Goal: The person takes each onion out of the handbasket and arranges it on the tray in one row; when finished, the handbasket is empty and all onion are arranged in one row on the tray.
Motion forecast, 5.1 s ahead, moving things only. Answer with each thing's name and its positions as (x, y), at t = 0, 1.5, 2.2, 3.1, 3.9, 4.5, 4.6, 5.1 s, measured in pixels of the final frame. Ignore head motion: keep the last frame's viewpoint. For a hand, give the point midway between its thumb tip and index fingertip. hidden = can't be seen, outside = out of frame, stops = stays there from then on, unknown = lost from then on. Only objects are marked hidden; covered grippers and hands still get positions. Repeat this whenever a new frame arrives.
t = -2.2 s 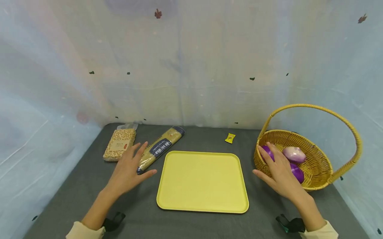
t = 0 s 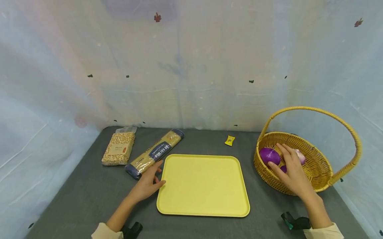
right hand: (272, 155) (280, 145) (287, 144) (292, 140) (294, 137) (298, 135) stops

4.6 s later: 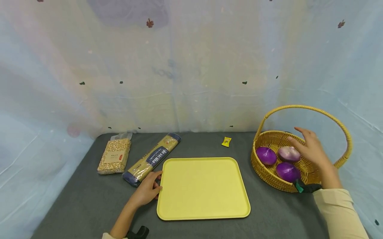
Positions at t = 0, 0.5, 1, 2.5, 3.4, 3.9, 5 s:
pale pink onion: (289, 154) (289, 154) (289, 154) (285, 152) (286, 151) (287, 147) (285, 141)
right hand: (292, 132) (292, 133) (290, 135) (281, 149) (280, 150) (280, 145) (277, 139)

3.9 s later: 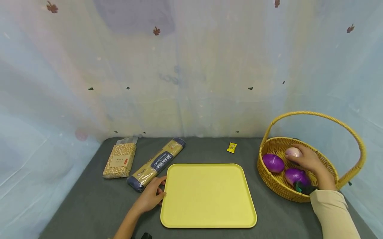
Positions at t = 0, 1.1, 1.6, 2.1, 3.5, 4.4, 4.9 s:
pale pink onion: (294, 154) (292, 148) (288, 150) (276, 155) (229, 162) (210, 168) (203, 170)
right hand: (288, 151) (284, 145) (279, 149) (267, 154) (219, 163) (201, 168) (193, 172)

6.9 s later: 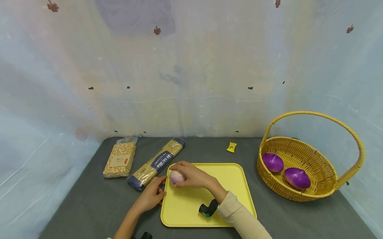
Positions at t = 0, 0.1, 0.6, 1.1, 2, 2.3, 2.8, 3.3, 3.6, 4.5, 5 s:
right hand: (170, 179) (170, 179) (170, 179) (169, 178) (170, 176) (172, 174) (178, 169) (187, 165) (192, 163) (205, 160) (214, 159)

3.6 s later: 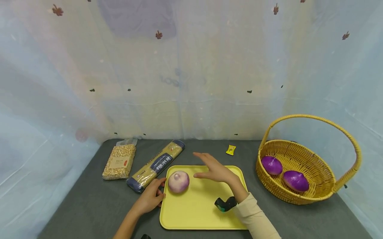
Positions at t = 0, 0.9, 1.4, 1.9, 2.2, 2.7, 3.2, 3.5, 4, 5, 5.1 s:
right hand: (191, 165) (205, 161) (213, 161) (224, 159) (231, 158) (243, 157) (250, 155) (255, 154) (261, 151) (272, 148) (273, 148)

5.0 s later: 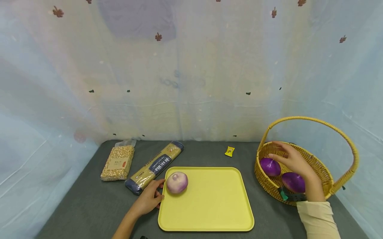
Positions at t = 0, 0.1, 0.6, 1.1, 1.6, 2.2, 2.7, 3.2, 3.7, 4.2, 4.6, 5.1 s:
dark purple onion: (270, 167) (270, 167) (270, 167) (270, 167) (270, 167) (270, 167) (270, 167) (270, 165) (270, 165) (273, 162) (275, 159) (273, 157)
right hand: (270, 150) (271, 149) (274, 149) (277, 150) (277, 152) (272, 157) (268, 162) (267, 165) (267, 165) (270, 161) (271, 157) (270, 156)

